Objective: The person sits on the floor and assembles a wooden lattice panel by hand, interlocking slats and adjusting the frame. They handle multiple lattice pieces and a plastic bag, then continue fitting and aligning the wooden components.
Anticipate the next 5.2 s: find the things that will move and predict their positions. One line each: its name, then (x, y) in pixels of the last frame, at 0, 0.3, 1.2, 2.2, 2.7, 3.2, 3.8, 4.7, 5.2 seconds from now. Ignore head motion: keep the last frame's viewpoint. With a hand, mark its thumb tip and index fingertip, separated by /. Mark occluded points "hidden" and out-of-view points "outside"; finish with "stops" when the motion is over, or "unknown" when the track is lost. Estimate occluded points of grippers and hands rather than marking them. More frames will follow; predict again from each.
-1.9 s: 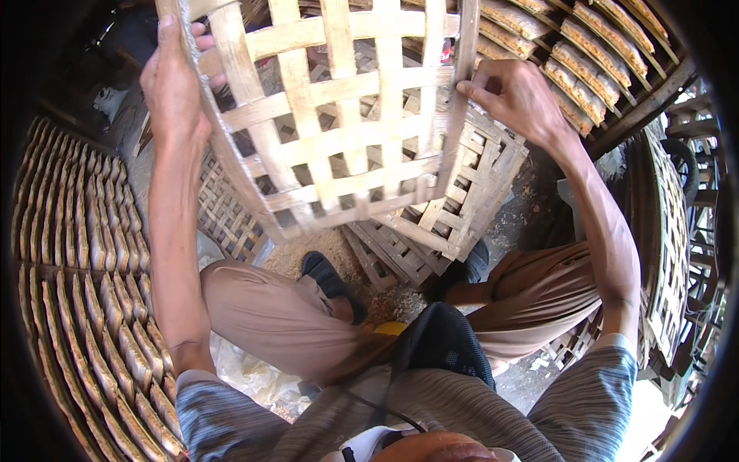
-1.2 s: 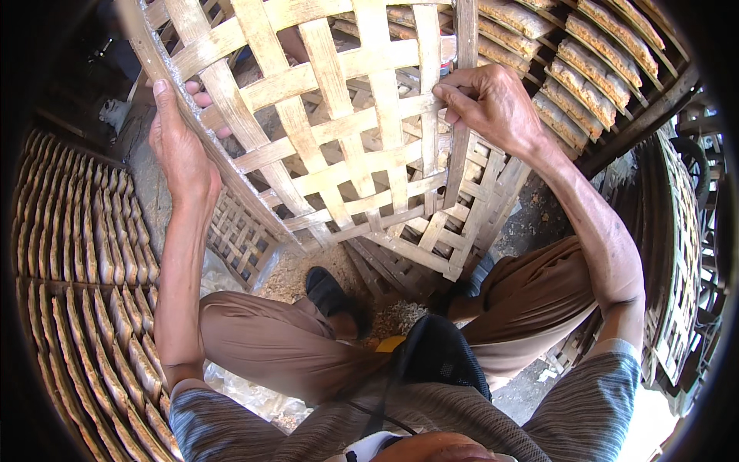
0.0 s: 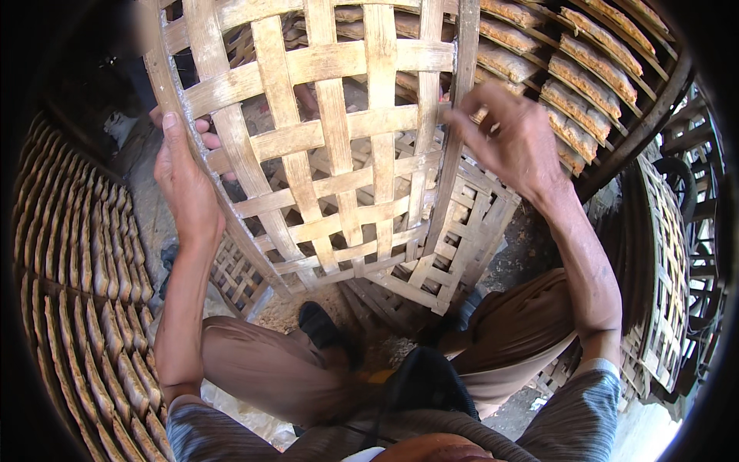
woven bamboo lattice panel: (323, 115) (341, 110) (348, 112) (343, 115) (331, 98) (338, 117) (326, 150) (309, 165) (318, 152)
left hand: (170, 119)/(205, 123) (166, 118)/(209, 121) (166, 121)/(210, 125) (148, 94)/(189, 109) (156, 98)/(198, 107) (162, 94)/(206, 100) (160, 102)/(189, 97) (151, 116)/(173, 112) (152, 124)/(165, 116)
right hand: (459, 116)/(468, 116) (486, 82)/(489, 65) (499, 83)/(502, 56) (514, 94)/(512, 85) (527, 82)/(551, 103) (505, 83)/(497, 67) (445, 152)/(440, 140) (425, 154)/(408, 146) (453, 165)/(455, 158)

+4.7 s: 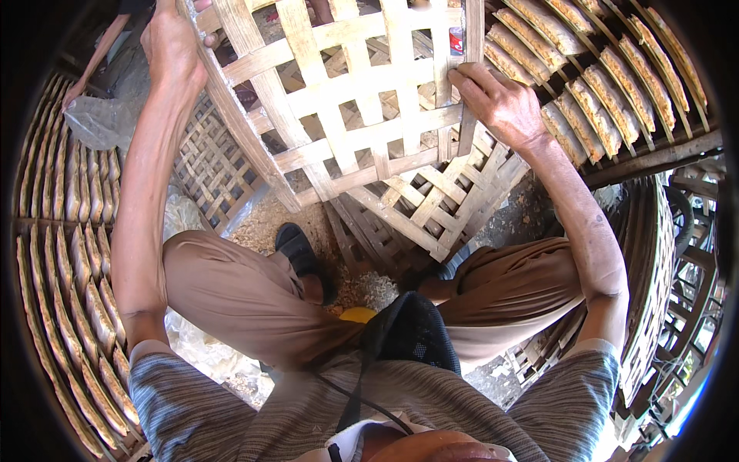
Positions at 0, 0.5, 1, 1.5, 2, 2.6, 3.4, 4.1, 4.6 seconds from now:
woven bamboo lattice panel: (346, 64) (351, 56) (358, 52) (359, 48) (352, 20) (339, 39) (329, 44) (327, 42) (339, 43)
left hand: outside (161, 1)/outside outside unknown
right hand: (472, 90)/(458, 76) (499, 111)/(502, 106) (465, 126)/(464, 124) (468, 122)/(468, 120) (485, 81)/(481, 74) (434, 107)/(441, 95) (427, 89)/(431, 93) (448, 69)/(453, 60) (448, 90)/(439, 87)

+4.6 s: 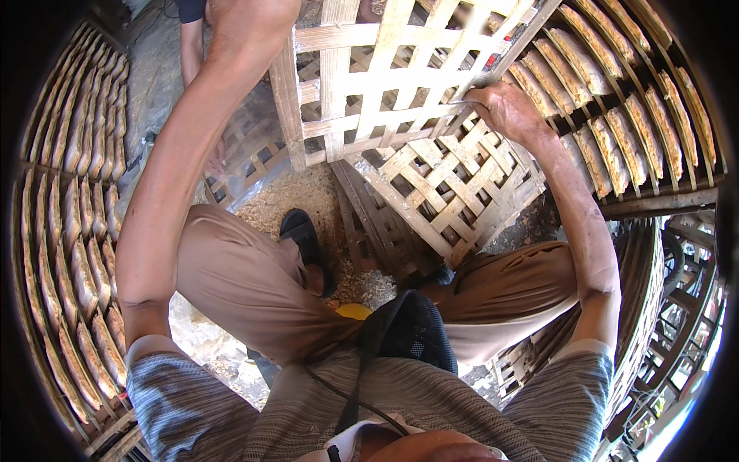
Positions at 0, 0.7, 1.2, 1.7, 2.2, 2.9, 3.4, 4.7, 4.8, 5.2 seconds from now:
woven bamboo lattice panel: (398, 37) (397, 38) (410, 48) (410, 44) (416, 47) (424, 52) (424, 51) (431, 54) (429, 54) (422, 59)
right hand: (480, 103)/(472, 99) (467, 125)/(472, 117) (486, 140)/(495, 144) (461, 140)/(459, 141) (481, 132)/(480, 141) (478, 119)/(475, 121) (500, 141)/(506, 133) (512, 112)/(505, 105) (506, 113)/(496, 103) (490, 132)/(490, 107)

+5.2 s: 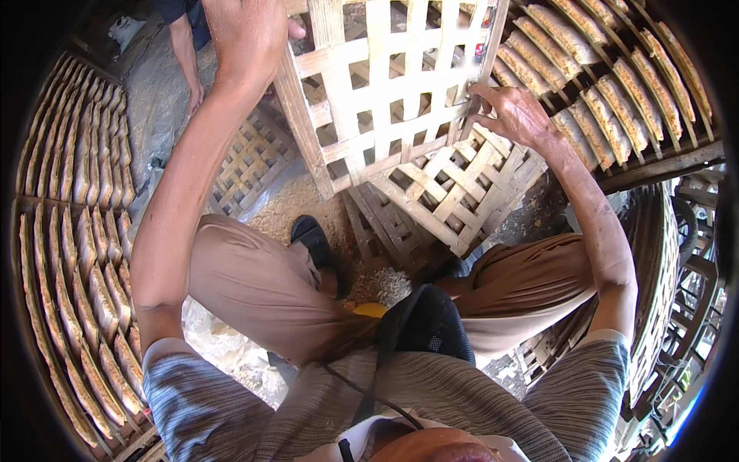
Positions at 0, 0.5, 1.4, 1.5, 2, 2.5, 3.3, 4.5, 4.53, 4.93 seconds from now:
woven bamboo lattice panel: (395, 52) (397, 48) (439, 10) (439, 7) (432, 1) outside (392, 3) (348, 50) (349, 50) (334, 50)
left hand: outside outside outside outside outside outside outside (137, 3)/outside (136, 2)/outside (135, 8)/(172, 0)
right hand: (480, 115)/(476, 90) (471, 116)/(470, 108) (363, 121)/(352, 91) (369, 109)/(358, 91) (383, 91)/(403, 93) (541, 37)/(548, 33) (537, 47)/(530, 41) (503, 90)/(489, 70) (497, 101)/(485, 86) (488, 160)/(489, 155)

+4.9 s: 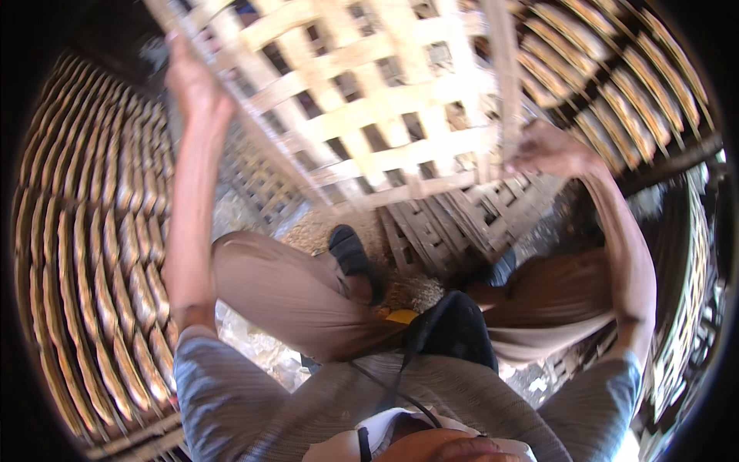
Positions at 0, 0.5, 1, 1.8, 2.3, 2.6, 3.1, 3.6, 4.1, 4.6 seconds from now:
woven bamboo lattice panel: (358, 69) (424, 28) (462, 25) (461, 6) (467, 14) (479, 14) (459, 35) (456, 37) (471, 24) (471, 20)
left hand: (178, 32)/(210, 26) outside outside outside (350, 0)/outside outside outside outside outside outside
right hand: (510, 166)/(512, 162) (547, 68)/(534, 73) (544, 71)/(557, 81) (403, 67)/(400, 63) (420, 149)/(436, 153) (421, 94)/(417, 88) (402, 73)/(401, 69) (431, 131)/(430, 135) (398, 44)/(400, 39) (404, 22)/(401, 4)

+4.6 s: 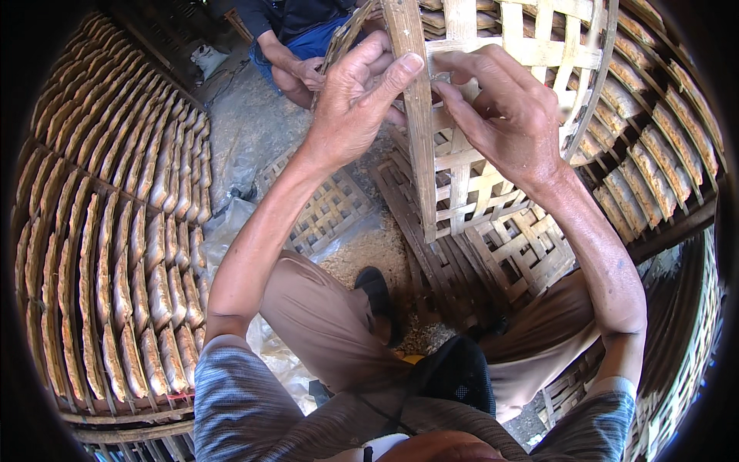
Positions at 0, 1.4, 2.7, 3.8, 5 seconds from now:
woven bamboo lattice panel: (508, 92) (531, 77) (539, 75) (528, 67) (525, 72)
left hand: (416, 62)/(421, 48) (427, 73)/(435, 58) (426, 80)/(435, 59) (428, 75)/(439, 61) (440, 87)/(444, 84)
right hand: (448, 90)/(446, 71) (450, 43)/(446, 29) outside outside outside

